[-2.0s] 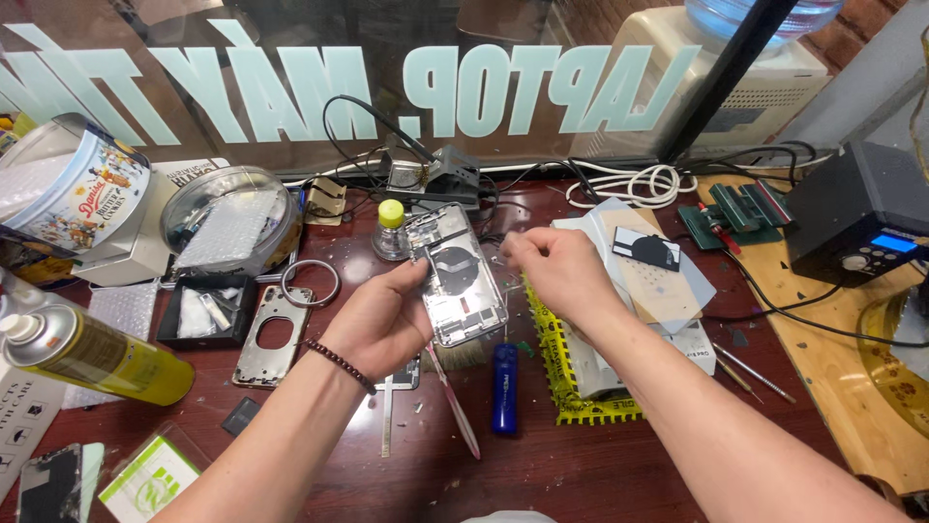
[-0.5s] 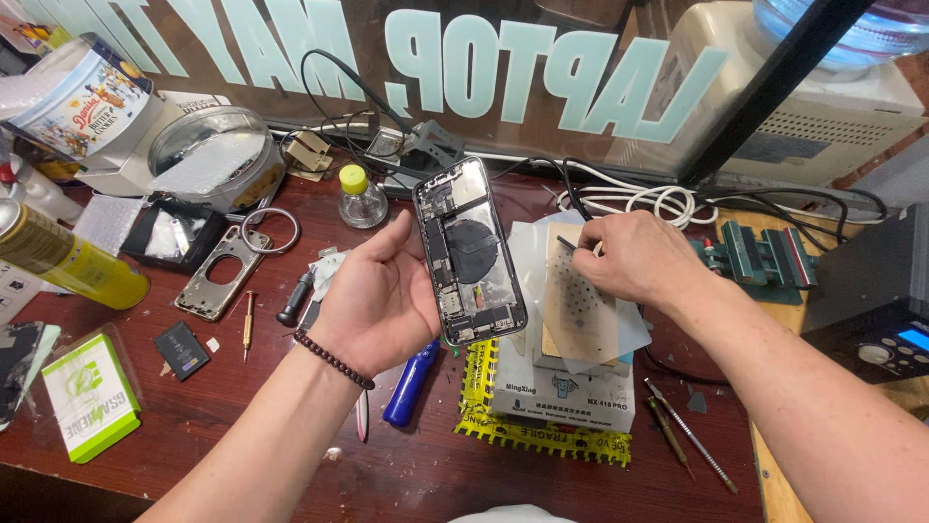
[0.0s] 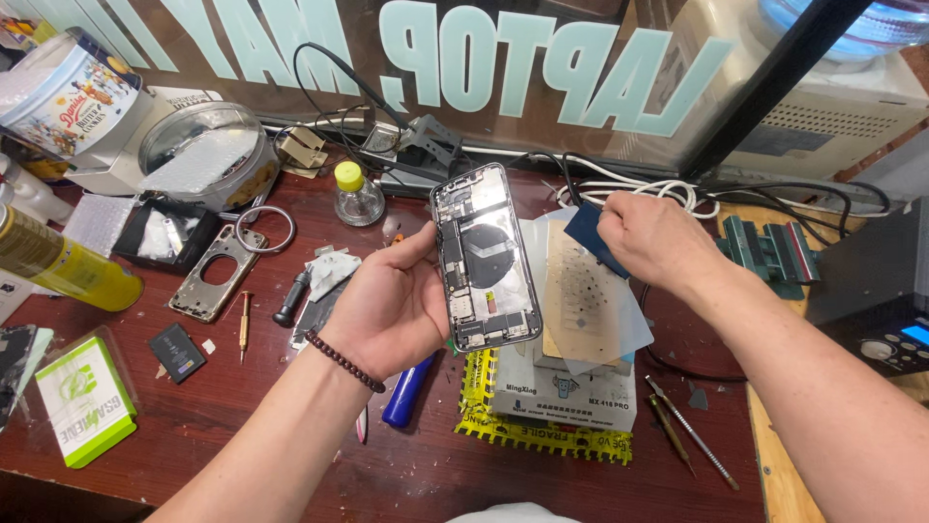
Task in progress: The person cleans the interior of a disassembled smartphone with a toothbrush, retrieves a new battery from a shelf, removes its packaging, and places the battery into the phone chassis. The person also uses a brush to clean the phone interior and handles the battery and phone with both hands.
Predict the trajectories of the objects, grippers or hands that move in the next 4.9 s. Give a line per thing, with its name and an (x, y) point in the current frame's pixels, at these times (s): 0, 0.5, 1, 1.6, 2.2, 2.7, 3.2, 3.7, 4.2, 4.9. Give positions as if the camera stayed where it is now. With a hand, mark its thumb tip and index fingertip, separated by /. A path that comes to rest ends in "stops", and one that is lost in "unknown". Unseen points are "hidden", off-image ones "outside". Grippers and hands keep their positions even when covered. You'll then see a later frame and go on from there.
open smartphone chassis: (485, 257) (476, 257) (469, 255) (460, 255) (448, 215) (458, 211) (451, 202) (435, 202) (442, 204) (469, 216)
blue phone battery: (598, 240) (612, 190) (576, 228) (595, 234) (498, 338) (483, 339) (483, 326) (446, 337) (440, 333) (442, 250)
left hand: (432, 220)/(477, 221) (427, 223)/(467, 222) (420, 217)/(467, 221) (417, 216)/(456, 217) (403, 181)/(443, 186) (416, 178)/(457, 188) (407, 168)/(454, 176) (393, 182)/(436, 186) (399, 185)/(433, 188) (431, 199)/(466, 203)
right hand: (613, 217)/(612, 226) (636, 175)/(613, 178) (598, 217)/(581, 220) (618, 221)/(593, 212) (491, 335)/(480, 313) (475, 340)/(463, 317) (476, 318)/(466, 304) (447, 324)/(443, 310) (444, 310)/(439, 298) (471, 213)/(444, 212)

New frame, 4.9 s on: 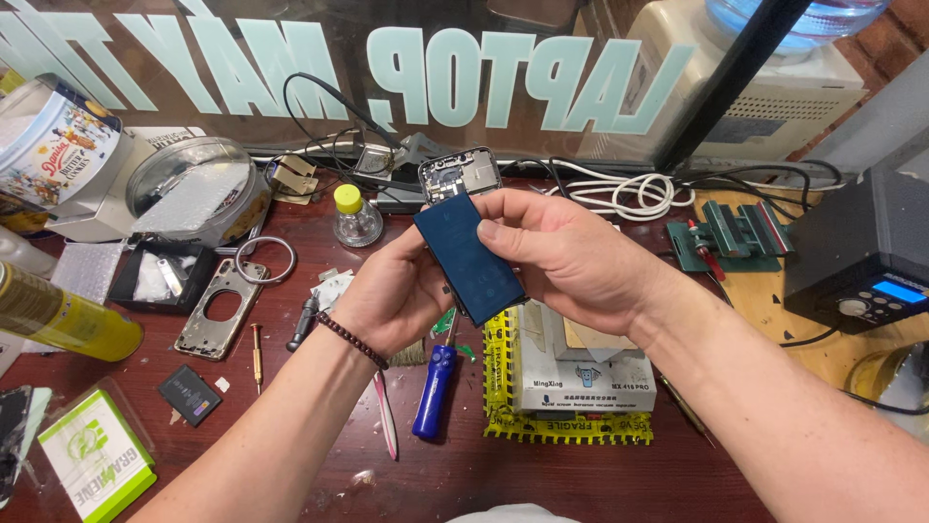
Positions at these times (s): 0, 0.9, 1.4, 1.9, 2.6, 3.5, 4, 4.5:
open smartphone chassis: (472, 225) (476, 244) (468, 246) (467, 245) (489, 260) (497, 268) stops
blue phone battery: (469, 259) (522, 200) (532, 315) (504, 318) (507, 253) (507, 260) stops
left hand: (434, 213)/(467, 214) (431, 220)/(468, 221) (432, 213)/(473, 222) (428, 212)/(467, 223) (460, 259)/(485, 240) (478, 275)/(494, 248) stops
right hand: (483, 222)/(453, 223) (538, 186)/(472, 202) (534, 297)/(514, 292) (508, 300)/(488, 287) (518, 234)/(510, 225) (516, 244)/(512, 232) stops

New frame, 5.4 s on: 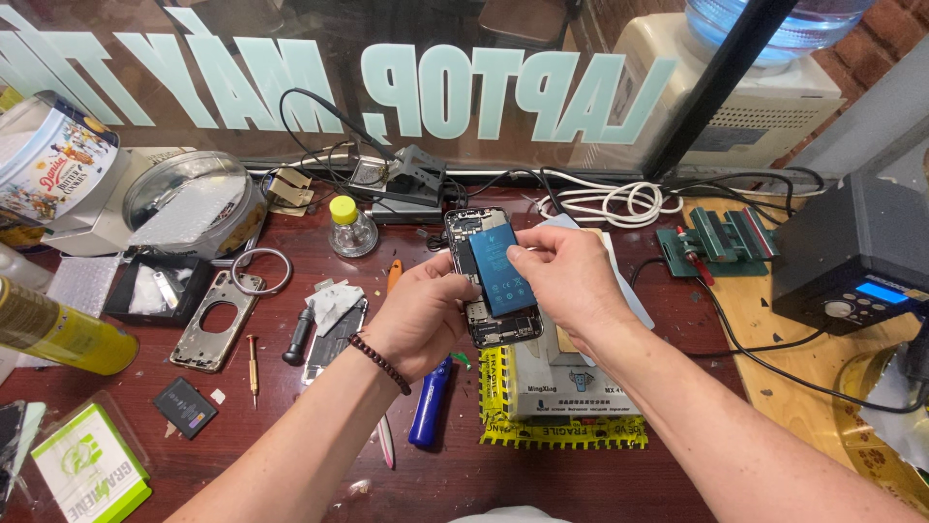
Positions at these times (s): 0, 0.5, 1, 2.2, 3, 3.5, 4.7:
right hand: (508, 251)/(505, 242) (511, 258)/(517, 240) (513, 253)/(510, 243) (514, 256)/(521, 240) (513, 254)/(521, 241) (515, 257)/(522, 240) (520, 272)/(506, 231)

